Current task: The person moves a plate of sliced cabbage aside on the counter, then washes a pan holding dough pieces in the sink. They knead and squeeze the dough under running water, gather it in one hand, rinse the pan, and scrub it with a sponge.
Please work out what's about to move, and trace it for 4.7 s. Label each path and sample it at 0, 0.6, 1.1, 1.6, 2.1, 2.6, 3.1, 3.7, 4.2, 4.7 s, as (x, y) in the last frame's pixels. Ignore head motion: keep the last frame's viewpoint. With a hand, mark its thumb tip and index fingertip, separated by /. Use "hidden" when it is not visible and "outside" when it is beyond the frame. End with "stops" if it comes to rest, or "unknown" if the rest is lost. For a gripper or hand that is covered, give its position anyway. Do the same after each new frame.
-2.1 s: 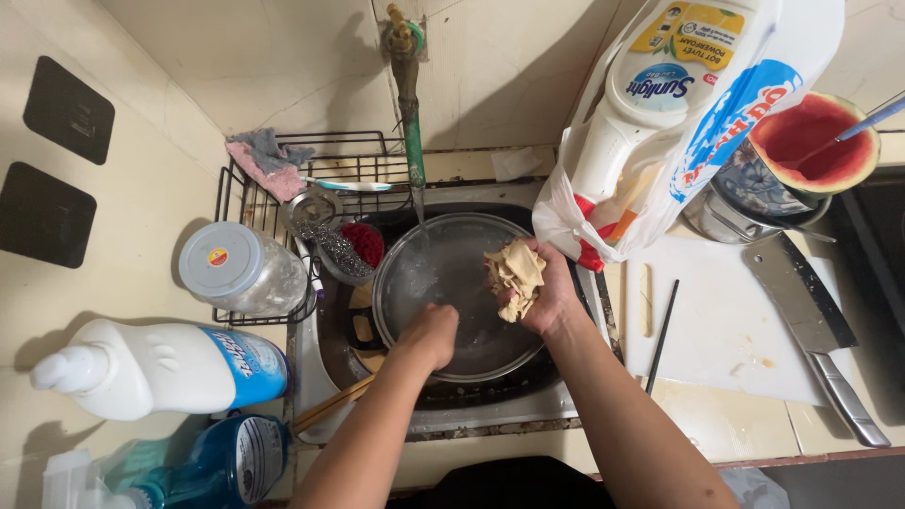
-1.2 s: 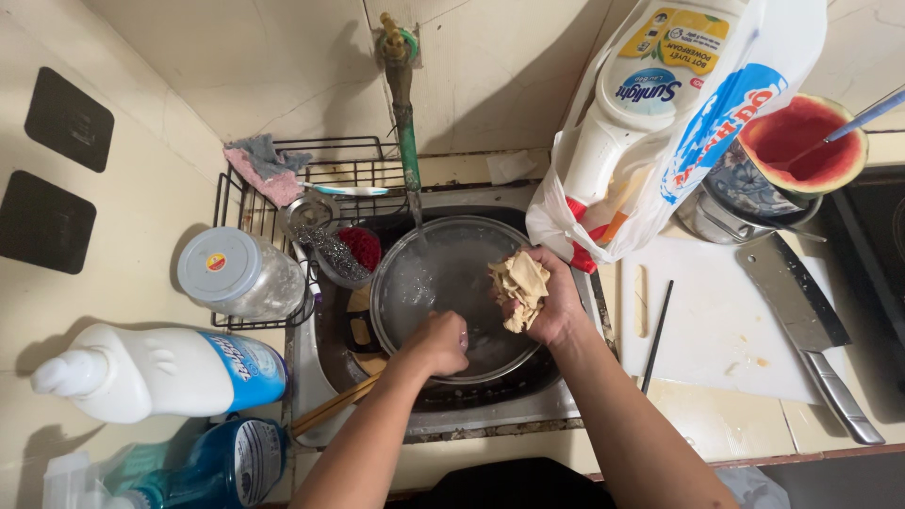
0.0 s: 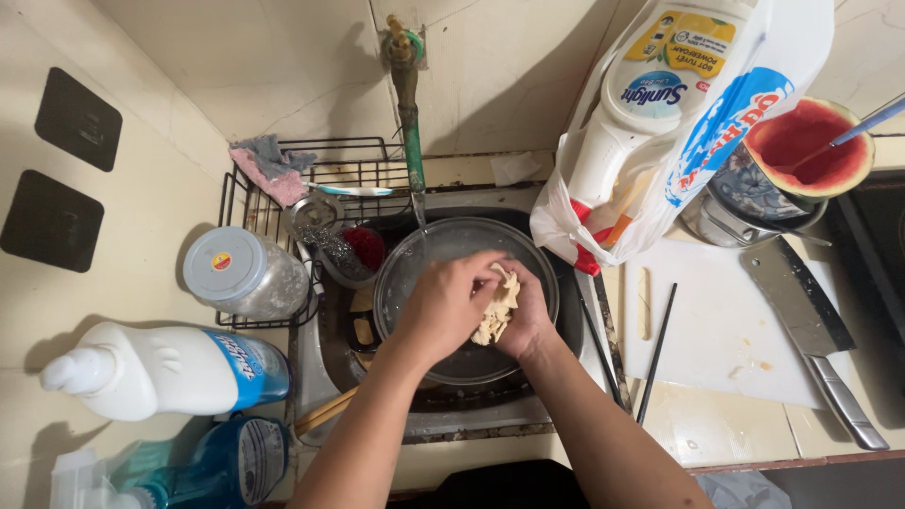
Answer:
clump of beige dough pieces: (496, 304) (529, 298) (559, 298) (537, 299) (471, 298) (428, 313) (403, 324) (398, 317) (401, 327) hidden
left hand: (497, 283)/(505, 252) (434, 309)/(432, 281) (504, 332)/(519, 320) (448, 279)/(453, 287) (420, 269)/(463, 256) (399, 280)/(448, 266) (360, 287)/(420, 271) (365, 294)/(419, 271) (375, 303)/(398, 265) (368, 300)/(405, 273)
right hand: (504, 263)/(482, 268) (539, 258)/(511, 263) (577, 261)/(543, 261) (547, 255)/(522, 265) (464, 282)/(463, 273) (402, 324)/(410, 263) (387, 324)/(379, 289) (370, 339)/(369, 317) (378, 352)/(364, 323) (351, 361)/(360, 342)

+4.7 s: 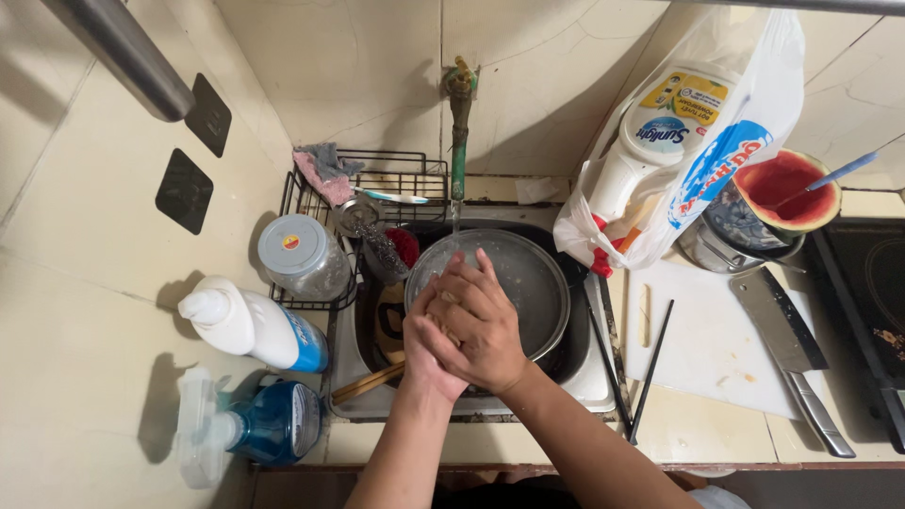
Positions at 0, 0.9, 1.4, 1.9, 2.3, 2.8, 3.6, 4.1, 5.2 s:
clump of beige dough pieces: hidden hidden hidden (428, 295) (389, 323) (373, 337) (392, 349) stops
red mesh scrubbing sponge: (404, 246) (404, 246) (404, 246) (404, 246) (404, 246) (411, 222) (475, 266) (456, 264) (440, 266)
left hand: (429, 282)/(461, 262) (430, 285)/(447, 286) (435, 273)/(454, 275) (409, 274)/(426, 257) (368, 299)/(375, 284) (351, 314)/(365, 296) (376, 324)/(390, 309) (370, 322)/(384, 309) (375, 318)/(391, 304)
right hand: (423, 321)/(432, 306) (419, 301)/(428, 296) (424, 292)/(431, 284) (454, 260)/(452, 238) (415, 261)/(406, 236) (418, 216)/(427, 211) (465, 279)/(464, 260) (437, 279)/(436, 272) (436, 275)/(438, 256)

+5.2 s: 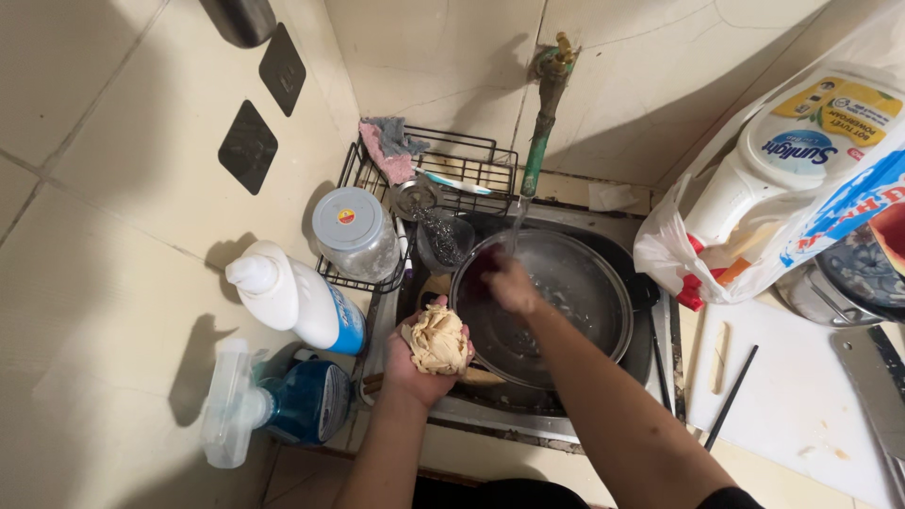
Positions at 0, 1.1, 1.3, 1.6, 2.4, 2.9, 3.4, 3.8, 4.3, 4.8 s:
red mesh scrubbing sponge: (488, 264) (489, 268) (472, 299) (494, 344) (572, 250) (590, 285) (495, 355) (500, 284) (552, 296) (495, 310)
right hand: (485, 273)/(489, 254) (486, 294)/(471, 270) (496, 329)/(463, 309) (534, 366)/(500, 362) (580, 294)/(567, 275) (587, 350)/(605, 350) (498, 362)/(490, 367) (491, 309)/(482, 290) (535, 338)/(552, 315) (493, 333)/(485, 319)

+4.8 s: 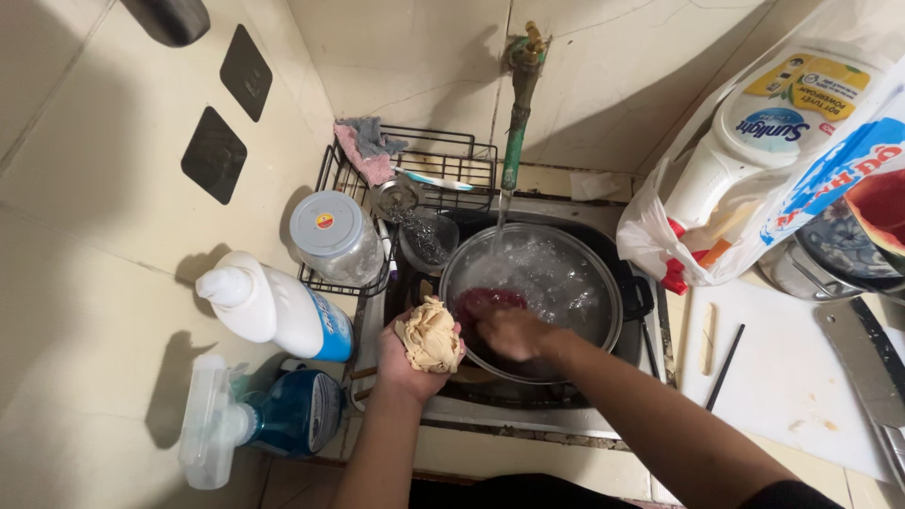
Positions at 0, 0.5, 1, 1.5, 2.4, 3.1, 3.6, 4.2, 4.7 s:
clump of beige dough pieces: (430, 336) (426, 336) (429, 335) (428, 338) (427, 339) (418, 336) (418, 329) (415, 334) (408, 327)
metal pan with black handles: (530, 303) (530, 303) (530, 303) (530, 303) (530, 303) (530, 303) (525, 305) (540, 324) (565, 357)
red mesh scrubbing sponge: (488, 304) (544, 289) (504, 330) (505, 289) (437, 226) stops
left hand: (414, 311)/(433, 304) (413, 309)/(431, 300) (415, 309)/(434, 300) (414, 309)/(432, 301) (411, 311)/(430, 303) (403, 309)/(421, 297) (401, 303)/(416, 289) (392, 308)/(414, 288) (386, 300)/(408, 278)
right hand: (486, 327)/(478, 314) (543, 325)/(549, 313) (503, 363)/(475, 332) (509, 279)/(506, 272) (446, 220)/(433, 202) (509, 315)/(506, 274) (545, 383)/(540, 374) (575, 392)/(573, 381) (633, 414)/(634, 382)

